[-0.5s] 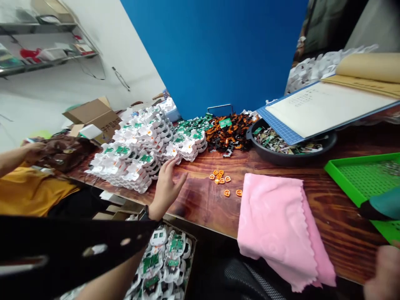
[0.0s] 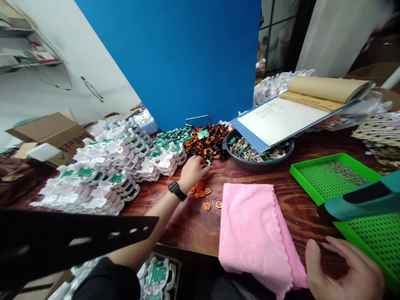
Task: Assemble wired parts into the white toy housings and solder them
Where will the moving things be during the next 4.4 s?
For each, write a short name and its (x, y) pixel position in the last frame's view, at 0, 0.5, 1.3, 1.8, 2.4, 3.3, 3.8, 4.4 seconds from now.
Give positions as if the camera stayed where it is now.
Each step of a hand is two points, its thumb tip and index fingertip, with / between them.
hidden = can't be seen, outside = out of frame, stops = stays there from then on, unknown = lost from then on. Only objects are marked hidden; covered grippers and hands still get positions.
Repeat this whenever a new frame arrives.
small green circuit board: hidden hidden (255, 184) (235, 186) (241, 185) (242, 185) (243, 188) (241, 189)
black and orange plastic part: (206, 165) (206, 165) (206, 165) (206, 165) (208, 163) (236, 190) stops
left hand: (209, 165)/(204, 165) (253, 155)/(247, 157) (251, 177)/(250, 182) (237, 193)/(237, 191) (220, 169)/(214, 167) (237, 185)/(234, 184) (237, 189)/(233, 185) (237, 188)/(238, 185)
right hand: (306, 238)/(319, 242) (307, 238)/(320, 235) (253, 203)/(260, 180) (233, 186)/(238, 197) (244, 187)/(242, 193) (244, 188)/(240, 189) (244, 188)/(245, 193) (243, 189)/(241, 193)

